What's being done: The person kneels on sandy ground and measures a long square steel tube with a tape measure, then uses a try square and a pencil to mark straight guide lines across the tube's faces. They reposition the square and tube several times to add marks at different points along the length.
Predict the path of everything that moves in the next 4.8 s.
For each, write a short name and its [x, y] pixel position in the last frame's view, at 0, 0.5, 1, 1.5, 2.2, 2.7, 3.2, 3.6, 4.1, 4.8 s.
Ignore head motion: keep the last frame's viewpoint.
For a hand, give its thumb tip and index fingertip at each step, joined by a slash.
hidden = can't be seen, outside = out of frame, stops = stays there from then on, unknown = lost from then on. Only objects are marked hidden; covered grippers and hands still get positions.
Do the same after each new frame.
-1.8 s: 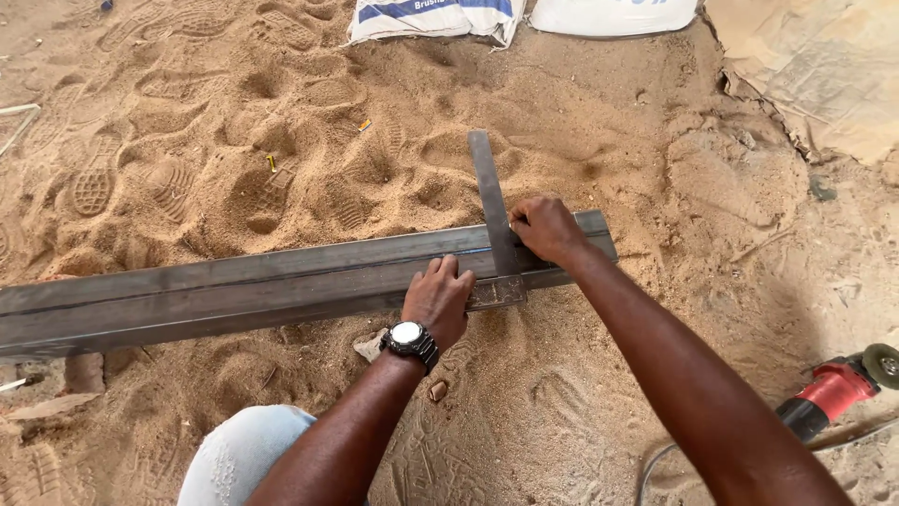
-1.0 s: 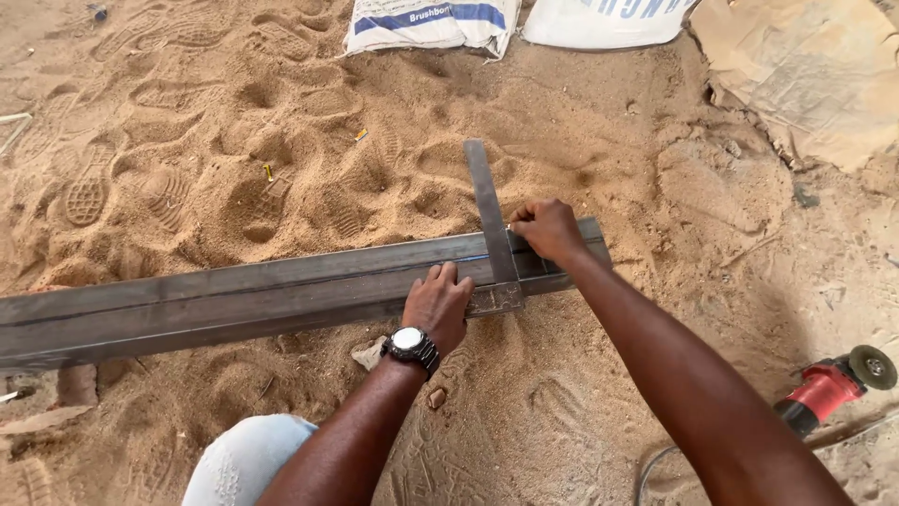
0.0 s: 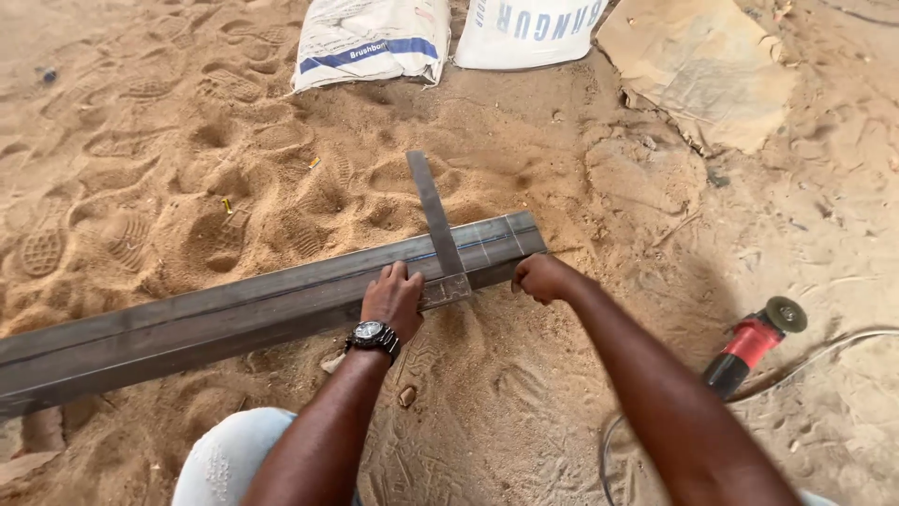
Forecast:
metal try square: [441, 236] [437, 243] [475, 235] [488, 245] [488, 244] stops
small white chalk pencil: hidden hidden hidden hidden hidden hidden hidden [536, 230] [519, 222] [512, 219]
left hand: [416, 306]/[417, 286] [407, 307]/[408, 283] [461, 298]/[449, 264] [478, 266]/[468, 267] [477, 267]/[466, 266] [477, 267]/[467, 265] [477, 265]/[468, 263] [479, 265]/[472, 265] stops
right hand: [525, 290]/[517, 293] [506, 311]/[502, 307] [485, 293]/[473, 293] [481, 298]/[465, 297] [483, 300]/[467, 304] [483, 300]/[468, 305] [524, 304]/[514, 307] [540, 231]/[548, 221] [522, 220]/[522, 217] [517, 221]/[517, 217]

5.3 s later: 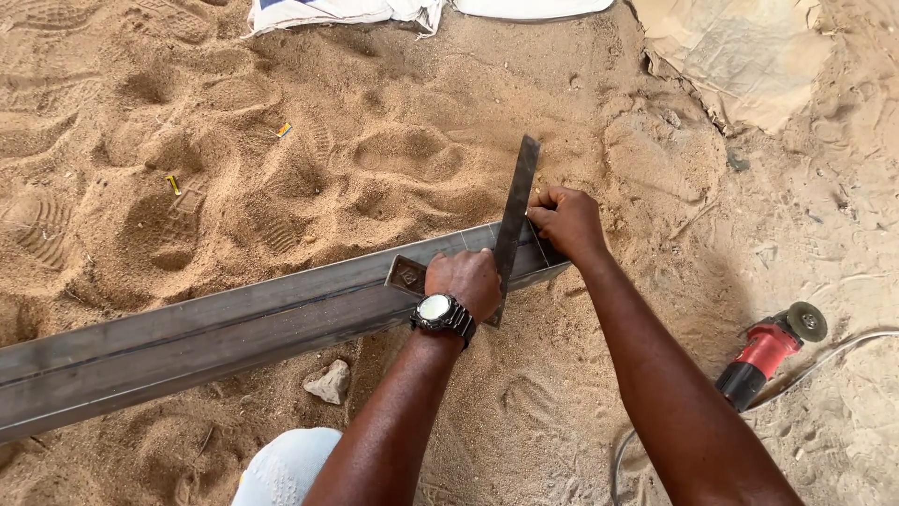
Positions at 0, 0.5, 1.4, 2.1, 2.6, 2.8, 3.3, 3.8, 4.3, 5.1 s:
metal try square: [507, 242] [508, 242] [506, 241] [505, 241] [506, 241] [505, 240] [493, 244] [469, 249] [378, 265] [407, 267]
small white chalk pencil: [527, 214] [527, 212] [517, 258] [529, 214] [525, 214] [519, 234] [513, 318] hidden hidden hidden
left hand: [497, 279]/[485, 277] [496, 278]/[484, 278] [496, 277]/[485, 278] [495, 280]/[482, 282] [496, 279]/[484, 279] [495, 278]/[482, 279] [486, 269]/[479, 267] [433, 321]/[450, 280] [377, 338]/[384, 330] [383, 324]/[368, 315]
right hand: [532, 211]/[534, 209] [533, 213]/[535, 210] [524, 261]/[521, 259] [534, 216]/[536, 213] [527, 216]/[529, 214] [523, 233]/[523, 234] [518, 322]/[515, 319] [445, 329]/[438, 320] [410, 337]/[402, 324] [423, 311]/[424, 305]

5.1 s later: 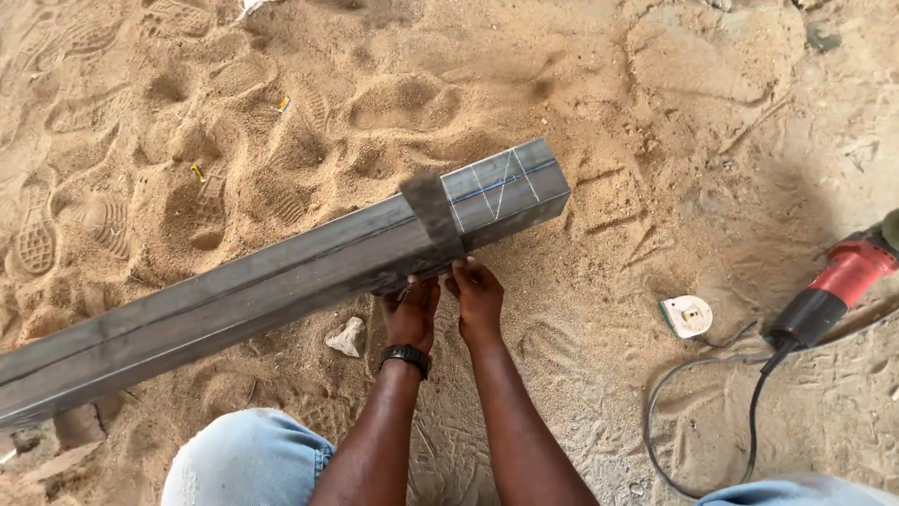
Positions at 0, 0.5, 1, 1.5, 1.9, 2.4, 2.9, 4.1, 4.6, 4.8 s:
small white chalk pencil: hidden [494, 266] [478, 268] [481, 266] [485, 263] [475, 256] [473, 258] [485, 257] [474, 257] [474, 251]
right hand: [457, 265]/[463, 259] [494, 270]/[502, 260] [480, 272]/[483, 266] [485, 272]/[486, 265] [488, 270]/[488, 264] [476, 261]/[478, 258] [476, 259]/[475, 257] [489, 260]/[487, 257] [479, 258]/[477, 257] [477, 255]/[475, 253]

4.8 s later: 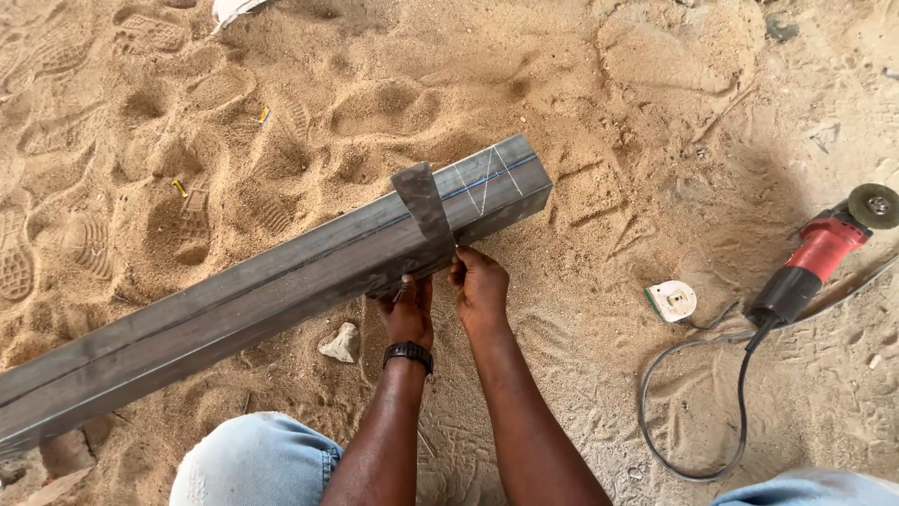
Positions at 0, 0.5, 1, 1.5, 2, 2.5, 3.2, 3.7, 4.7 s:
metal try square: [428, 218] [430, 216] [431, 216] [430, 221] [441, 215] [475, 216] [484, 218] [457, 213] [470, 225]
small white chalk pencil: [457, 247] [460, 226] [455, 232] [473, 276] hidden hidden hidden hidden hidden
left hand: [408, 277]/[395, 275] [410, 277]/[394, 274] [411, 276]/[392, 274] [410, 279]/[396, 274] [413, 275]/[394, 272] [427, 273]/[408, 267] [443, 271]/[428, 266] [441, 264]/[446, 262] [433, 273]/[423, 277]
right hand: [460, 251]/[458, 250] [462, 229]/[464, 230] [454, 234]/[459, 233] [472, 274]/[476, 270] [497, 283]/[498, 280] [529, 254]/[523, 241] [527, 256]/[514, 264] [506, 262]/[511, 251] [480, 255]/[486, 247]

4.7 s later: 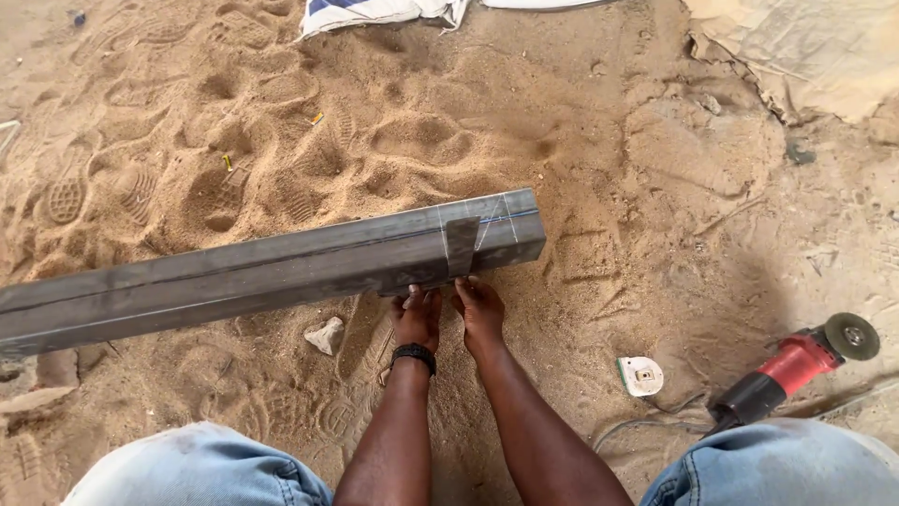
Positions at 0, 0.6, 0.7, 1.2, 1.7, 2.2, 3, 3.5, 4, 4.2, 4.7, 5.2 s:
metal try square: [459, 254] [463, 249] [463, 246] [463, 243] [464, 242] [464, 238] [465, 236] stops
small white chalk pencil: hidden hidden hidden hidden hidden [479, 277] [476, 272] [477, 255] [484, 246] [482, 276] [477, 270] [477, 257]
right hand: [459, 283]/[468, 278] [464, 281]/[470, 278] [464, 280]/[470, 277] [465, 280]/[472, 276] [467, 280]/[474, 278] [474, 282]/[480, 277] [475, 275]/[478, 276] [478, 260]/[481, 260] [485, 251]/[490, 253] [483, 282]/[483, 279] [477, 273]/[478, 271] [477, 264]/[477, 263]

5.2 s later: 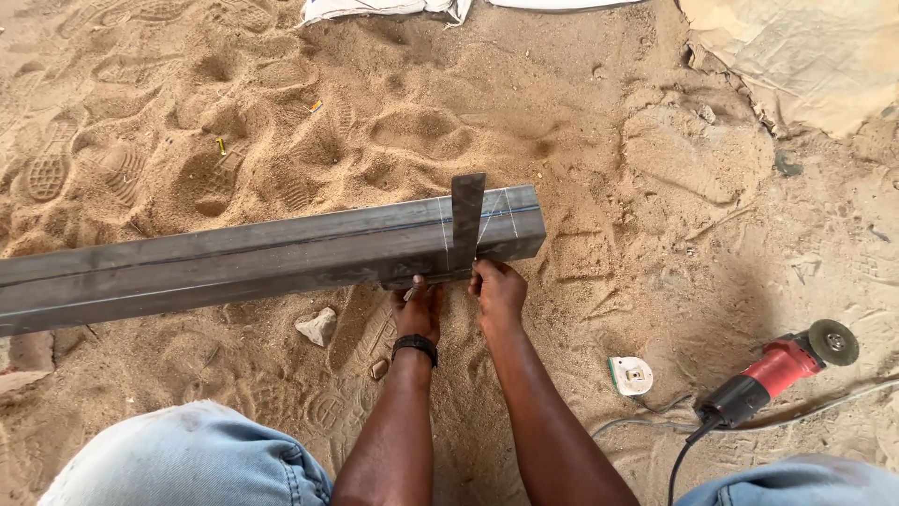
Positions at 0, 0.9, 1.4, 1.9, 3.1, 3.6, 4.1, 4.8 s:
metal try square: [465, 233] [461, 232] [463, 230] [467, 221] [659, 268] stops
long square steel tube: [272, 257] [272, 257] [272, 257] [272, 257] [272, 257] [288, 245] [292, 252] [320, 269]
left hand: [420, 277]/[407, 276] [417, 276]/[404, 275] [419, 278]/[402, 278] [426, 281]/[418, 276] [396, 210]/[395, 164] [330, 275]/[329, 209] [335, 284]/[330, 217] [345, 285]/[330, 243]
right hand: [477, 266]/[477, 264] [479, 261]/[483, 263] [474, 258]/[479, 265] [511, 284]/[508, 278] [559, 193]/[554, 220] [549, 169]/[547, 195] [567, 185]/[556, 209] [600, 226]/[579, 218]

